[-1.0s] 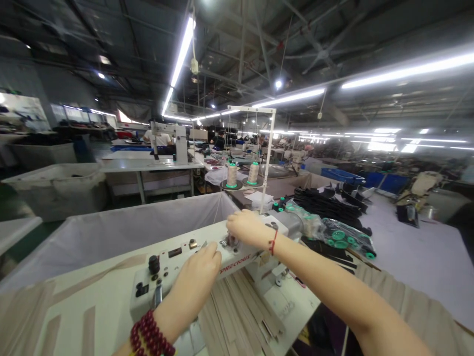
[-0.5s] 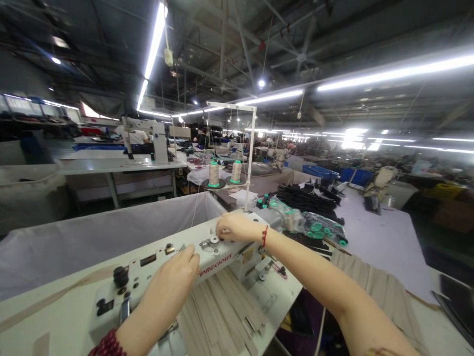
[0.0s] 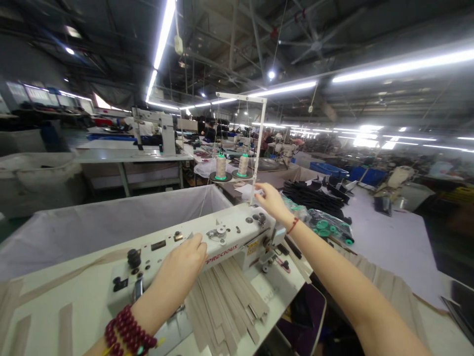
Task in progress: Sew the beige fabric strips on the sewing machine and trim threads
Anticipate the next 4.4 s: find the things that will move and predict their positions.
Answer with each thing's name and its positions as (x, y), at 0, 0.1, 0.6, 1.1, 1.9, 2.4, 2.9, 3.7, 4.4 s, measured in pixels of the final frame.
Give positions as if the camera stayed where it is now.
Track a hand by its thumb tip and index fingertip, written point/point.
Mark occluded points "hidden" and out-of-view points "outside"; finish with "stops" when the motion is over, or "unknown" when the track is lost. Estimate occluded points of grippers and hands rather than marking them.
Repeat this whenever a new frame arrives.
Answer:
pink-handled thread snips: (282, 263) (282, 263) (282, 263) (279, 256) (237, 243) (278, 260) (283, 264) stops
left hand: (202, 251)/(201, 258) (202, 251)/(201, 258) (202, 251)/(200, 259) (202, 251)/(200, 259) (224, 258)/(227, 258) (208, 329)/(210, 325) outside/(187, 350) outside/(179, 349) outside
right hand: (249, 197)/(249, 192) (254, 191)/(255, 187) (272, 207)/(273, 201) (278, 263)/(281, 261) (248, 247)/(244, 242) (279, 266)/(278, 263) (197, 346)/(194, 353) (192, 340)/(190, 354) outside

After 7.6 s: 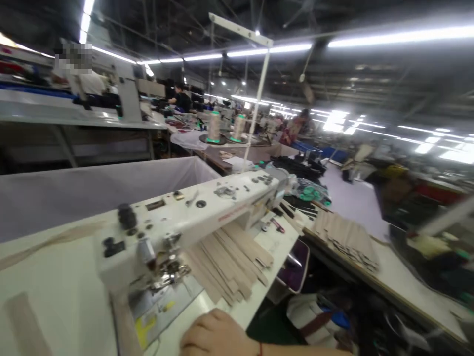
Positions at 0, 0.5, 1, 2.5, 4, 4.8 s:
beige fabric strip: (124, 321) (124, 321) (124, 321) outside outside outside
pink-handled thread snips: (277, 224) (277, 224) (277, 224) (279, 217) outside outside

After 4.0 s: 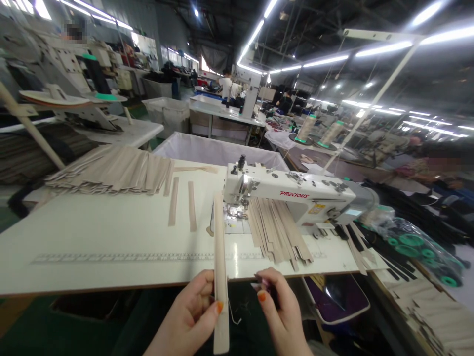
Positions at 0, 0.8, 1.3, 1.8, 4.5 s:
beige fabric strip: (220, 272) (226, 275) (255, 282) (250, 270) hidden
pink-handled thread snips: (261, 285) (240, 300) (266, 286) (253, 303) (340, 246)
left hand: (228, 297)/(229, 283) (233, 304)/(236, 287) (235, 307)/(251, 307) (241, 303)/(248, 300) unknown
right hand: (261, 294)/(259, 279) (246, 304)/(244, 301) (254, 280)/(260, 252) (258, 309)/(258, 297) (279, 265)/(273, 258)

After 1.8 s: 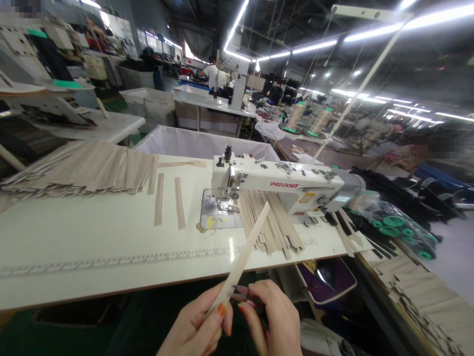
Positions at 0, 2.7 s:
pink-handled thread snips: (246, 295) (330, 232)
right hand: (249, 302)/(249, 290) (271, 256)/(264, 249)

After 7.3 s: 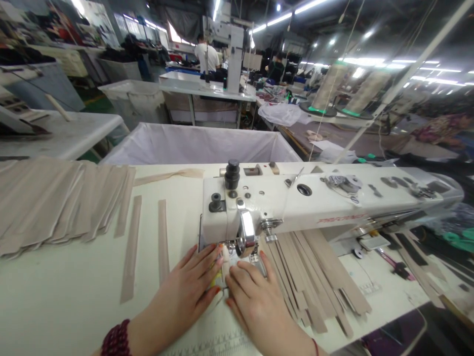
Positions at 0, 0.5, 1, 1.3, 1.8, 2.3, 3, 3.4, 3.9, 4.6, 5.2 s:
beige fabric strip: (225, 269) (225, 263) (222, 258) (222, 257) (212, 259) (201, 261) outside outside outside hidden outside
pink-handled thread snips: (396, 266) (396, 266) (396, 266) (396, 266) (396, 266) (396, 266) (412, 274) hidden hidden hidden hidden
left hand: (214, 284)/(225, 261) (217, 271)/(224, 260) (214, 265)/(218, 264) (215, 263)/(221, 259) unknown
right hand: (225, 298)/(225, 280) (233, 277)/(224, 265) (234, 260)/(223, 250) (233, 258)/(224, 250) (352, 281)/(343, 263) (388, 267)/(383, 258) (414, 281)/(404, 269) unknown

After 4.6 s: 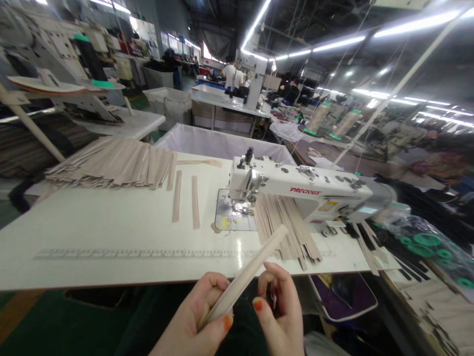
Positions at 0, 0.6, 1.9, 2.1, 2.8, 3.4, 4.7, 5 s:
beige fabric strip: (243, 279) (263, 271) (260, 276) (255, 275) (256, 272) (250, 276) (262, 281) (268, 282)
pink-handled thread snips: (271, 295) (280, 285) (257, 298) (255, 299) (262, 304) (273, 303) (266, 303) (271, 304)
left hand: (241, 307)/(231, 299) (240, 303)/(248, 312) (252, 305)/(256, 327) (252, 307)/(263, 309) (249, 302)/(258, 298) (247, 297)/(253, 290) (253, 307)/(265, 308) (254, 310)/(265, 301)
right hand: (259, 294)/(263, 269) (262, 271)/(283, 246) (256, 304)/(256, 303) (259, 302)/(256, 304) (257, 309)/(261, 300) (271, 303)/(272, 299) (263, 311)/(266, 305) (270, 311)/(270, 303)

